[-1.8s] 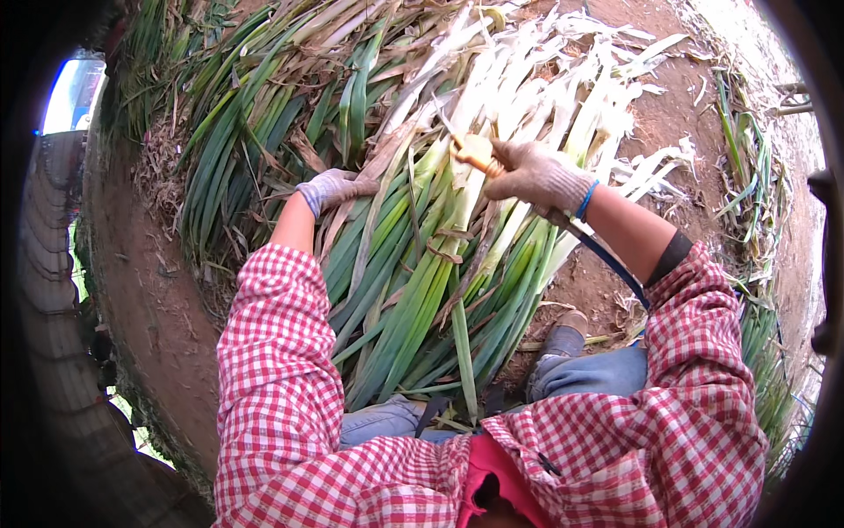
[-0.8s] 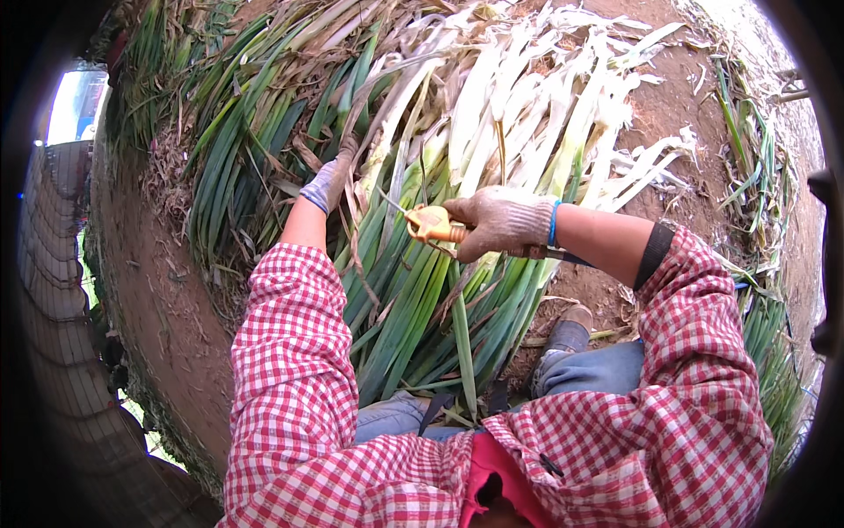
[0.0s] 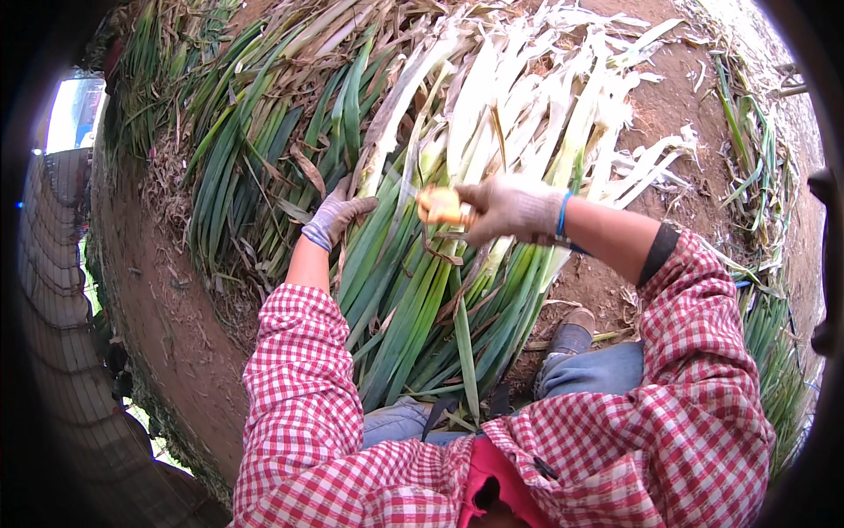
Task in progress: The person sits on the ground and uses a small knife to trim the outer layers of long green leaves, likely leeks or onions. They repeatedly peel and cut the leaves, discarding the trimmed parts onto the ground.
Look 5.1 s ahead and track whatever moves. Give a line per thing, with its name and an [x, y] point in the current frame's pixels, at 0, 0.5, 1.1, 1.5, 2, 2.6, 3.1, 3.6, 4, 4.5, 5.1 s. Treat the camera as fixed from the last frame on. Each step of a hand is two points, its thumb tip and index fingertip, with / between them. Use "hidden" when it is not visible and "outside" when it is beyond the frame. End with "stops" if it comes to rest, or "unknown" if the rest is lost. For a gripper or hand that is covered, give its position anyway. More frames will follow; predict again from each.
orange air blow gun with blue hose: [440, 206] [459, 122] [465, 81] [439, 216] [463, 83] [460, 127] [474, 148] [492, 169] [415, 203] [396, 140] [460, 4]
small bunch of leeks: [371, 178] [375, 170] [378, 174] [363, 170] [374, 169] [478, 197] [449, 138] stops
bunch of unpeeled leeks: hidden hidden hidden hidden hidden [255, 84] [255, 84] [300, 78] [372, 90] [351, 83] [351, 83]
long leek with green leaves: hidden hidden hidden hidden hidden hidden hidden hidden [336, 98] [315, 98] [352, 97]
left hand: [376, 199]/[367, 177] [356, 183]/[358, 175] [359, 191]/[368, 209] [334, 181]/[341, 192] [350, 186]/[362, 196] [476, 251]/[456, 237] [252, 186]/[207, 155] [255, 175]/[237, 165] [335, 266]/[307, 223] [333, 146]/[331, 127] [349, 136]/[341, 119]
right hand: [479, 241]/[459, 202] [472, 156]/[473, 110] [485, 102]/[488, 80] [479, 250]/[461, 211] [481, 122]/[481, 99] [488, 165]/[484, 112] [492, 188]/[496, 133] [499, 221]/[528, 153] [438, 258]/[457, 186] [412, 183]/[434, 133] [455, 38]/[470, 26]

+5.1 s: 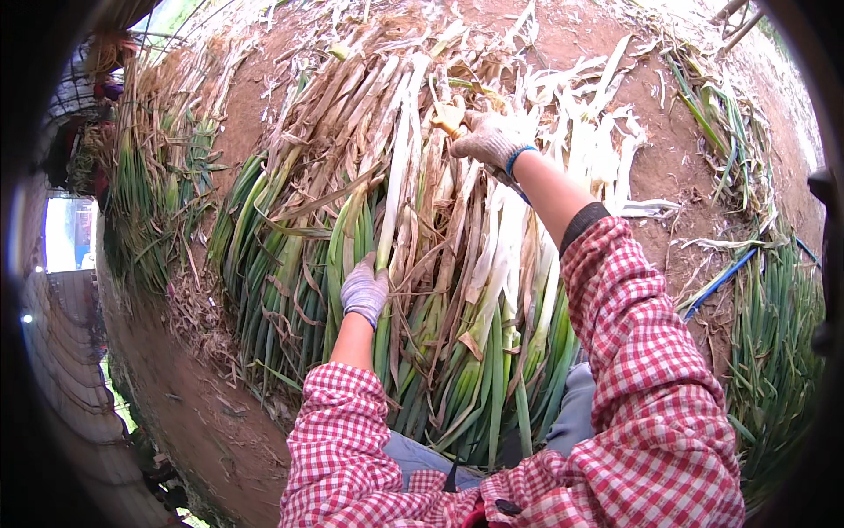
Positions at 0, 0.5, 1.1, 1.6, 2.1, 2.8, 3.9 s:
orange air blow gun with blue hose: [448, 119] [455, 158] [486, 330] [475, 307] [458, 225] [465, 228] [475, 266]
long leek with green leaves: [386, 244] [411, 262] [557, 307] [526, 347] stops
long leek with green leaves: hidden hidden [416, 263] [401, 278] [409, 276] [411, 284] [496, 340]
left hand: [384, 269]/[369, 253] [411, 296]/[389, 276] [517, 378]/[498, 356] [405, 297]/[380, 282] [422, 299]/[386, 276] [423, 308]/[395, 288] [419, 294]/[388, 276]
right hand: [457, 159]/[461, 136] [464, 189]/[470, 158] [523, 349]/[502, 307] [511, 333]/[491, 291] [479, 257]/[472, 218] [489, 262]/[480, 221] [503, 297]/[488, 255]

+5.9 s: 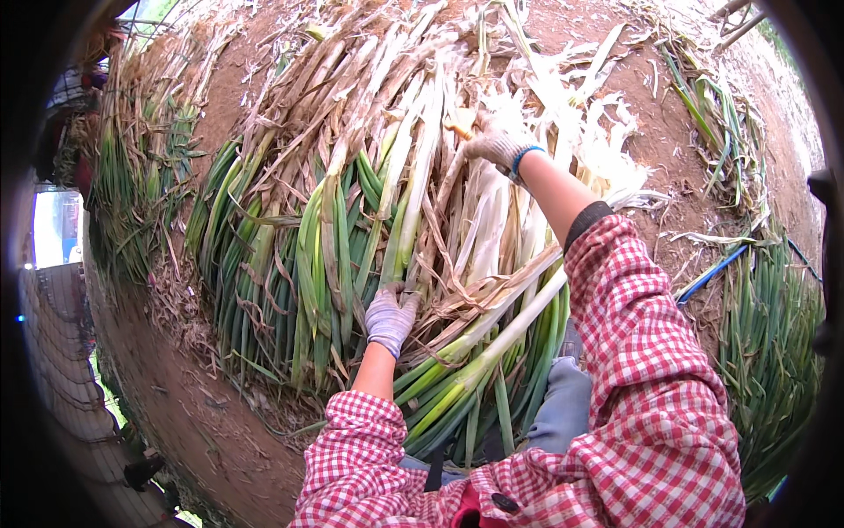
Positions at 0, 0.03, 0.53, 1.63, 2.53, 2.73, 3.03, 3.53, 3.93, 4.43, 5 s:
orange air blow gun with blue hose: [460, 124] [463, 118] [476, 322] [489, 237] [467, 337] [485, 270] [498, 188] [504, 171] [535, 199] [476, 319] [464, 312]
long leek with green leaves: [433, 238] [433, 238] [433, 238] [421, 273] [402, 295] [408, 293] [418, 293] [443, 315] [512, 360] stops
pair of leeks: [402, 238] [405, 236] [398, 257] [404, 262] [404, 262] [404, 262] [404, 262] [404, 262] [404, 262] [406, 255] [402, 270]
left hand: [414, 297]/[399, 287] [416, 297]/[400, 288] [406, 286]/[394, 284] [409, 303]/[395, 283] [403, 311]/[387, 277] [408, 313]/[388, 281] [416, 317]/[396, 290] [438, 345]/[430, 315] [486, 378]/[486, 349] [413, 292]/[387, 265] [409, 303]/[400, 281]
right hand: [469, 156]/[475, 130] [469, 151]/[476, 125] [511, 343]/[500, 306] [516, 272]/[507, 229] [506, 360]/[486, 324] [512, 301]/[499, 256] [513, 220]/[516, 196] [515, 210]/[521, 175] [539, 251]/[542, 210] [506, 344]/[497, 317] [497, 333]/[493, 314]

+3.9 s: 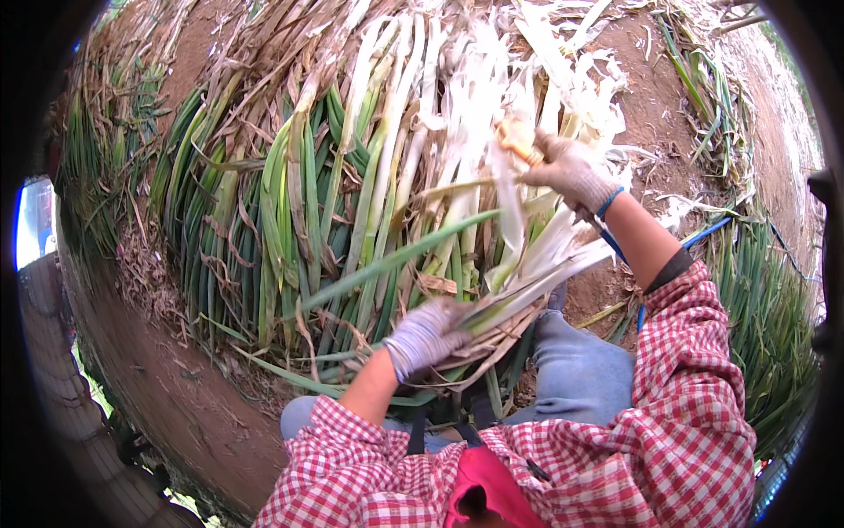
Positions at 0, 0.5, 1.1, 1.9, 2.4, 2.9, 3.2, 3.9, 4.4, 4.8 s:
orange air blow gun with blue hose: [518, 140] [453, 266] [440, 258] [461, 169] [456, 192] [463, 104] [460, 109] [484, 133] [442, 99] [365, 201]
pair of leeks: [374, 224] [376, 193] [373, 209] [378, 207] [377, 201] [381, 193] [382, 193] [415, 209] [416, 218] [416, 218]
thick leek with light green leaves: [297, 121] [297, 121] [297, 121] [297, 121] [297, 121] [297, 121] [297, 121] [297, 121] [297, 121] [291, 151]
left hand: [464, 331]/[463, 300] [384, 241]/[355, 212] [379, 252]/[370, 229] [392, 254]/[366, 230] [394, 255]/[367, 229] [391, 255]/[368, 231] [389, 255]/[357, 219] [420, 268]/[393, 228] [361, 200]/[334, 171] [300, 174]/[269, 150]
right hand: [522, 193]/[524, 153] [487, 292]/[475, 265] [476, 281]/[471, 261] [490, 208]/[491, 184] [484, 222]/[485, 205] [480, 141]/[490, 122] [481, 136]/[488, 121] [496, 173]/[496, 137] [457, 138]/[456, 109] [403, 228]/[392, 196]

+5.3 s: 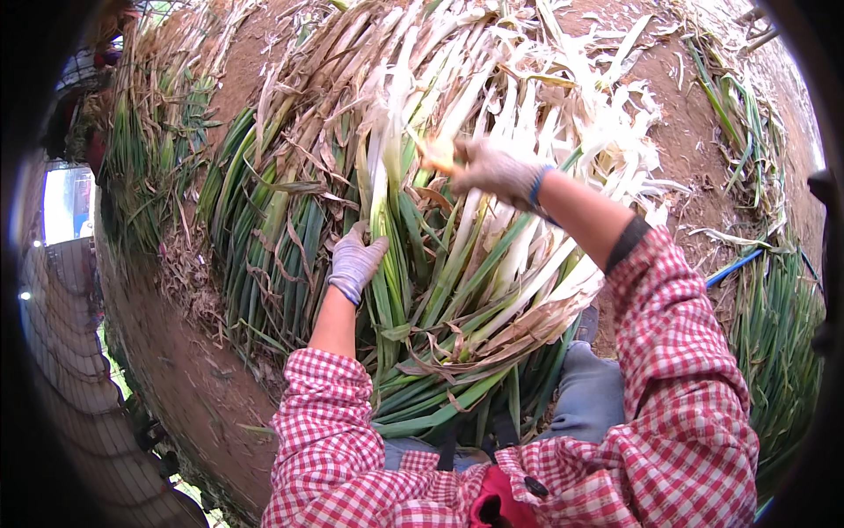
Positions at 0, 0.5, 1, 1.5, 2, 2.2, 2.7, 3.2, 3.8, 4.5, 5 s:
orange air blow gun with blue hose: [438, 154] [432, 126] [455, 111] [490, 136] [498, 218] [489, 230] [510, 222] [470, 260] [428, 253] [424, 190] [406, 87]
thick leek with light green leaves: [380, 205] [387, 217] [403, 235] [426, 244] [426, 244] [426, 244] [426, 244] [426, 244] hidden hidden hidden
bunch of leeks with dry skins: hidden hidden hidden [290, 173] [290, 173] [279, 190] [293, 167] [365, 222] [351, 228] [352, 241] [359, 229]
left hand: [384, 238]/[364, 220] [395, 255]/[366, 222] [413, 273]/[391, 245] [395, 247]/[366, 214] [298, 246]/[260, 217] [290, 267]/[258, 231] [277, 259]/[265, 240] [363, 311]/[348, 295] [364, 270]/[334, 245] [365, 268]/[344, 249] [368, 279]/[345, 248]
right hand: [457, 190]/[458, 160] [450, 159]/[455, 136] [457, 147]/[464, 130] [494, 183]/[496, 151] [521, 256]/[512, 200] [514, 266]/[505, 207] [529, 262]/[529, 203] [498, 297]/[490, 246] [458, 288]/[452, 248] [448, 227]/[447, 196] [419, 126]/[429, 103]

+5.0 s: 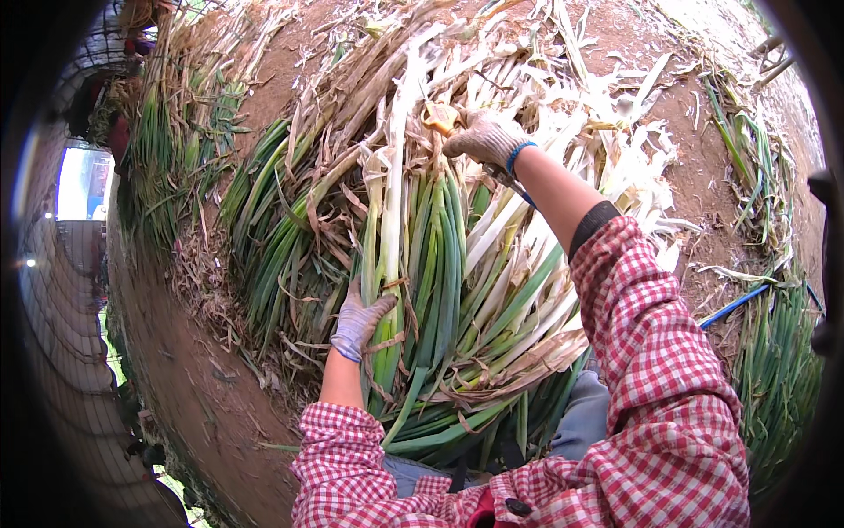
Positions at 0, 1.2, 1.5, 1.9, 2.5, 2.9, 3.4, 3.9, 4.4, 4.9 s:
orange air blow gun with blue hose: [442, 119] [459, 278] [428, 272] [437, 270] [474, 139] [468, 217] [465, 125] [477, 137] [492, 236] [499, 237]
bunch of leeks with dry skins: [385, 251] [480, 305] [480, 305] [480, 305] [480, 305] [480, 305] [480, 305] [480, 305] hidden hidden
leek with loose dry skin: [327, 185] [352, 217] [357, 218] [366, 242] [398, 263] [393, 278] [410, 271] [448, 290] [473, 311] [456, 284]
left hand: [389, 300]/[369, 268] [347, 246]/[333, 230] [352, 252]/[340, 239] [363, 265]/[346, 241] [389, 304]/[372, 278] [392, 314]/[376, 291] [406, 324]/[386, 306] [434, 354]/[431, 332] [443, 367]/[454, 344] [441, 248]/[431, 240]
right hand: [452, 158]/[461, 136] [490, 312]/[483, 272] [460, 303]/[453, 268] [466, 298]/[454, 260] [484, 175]/[486, 157] [489, 246]/[479, 214] [470, 155]/[476, 141] [485, 169]/[482, 146] [530, 243]/[506, 204] [523, 266]/[510, 233]

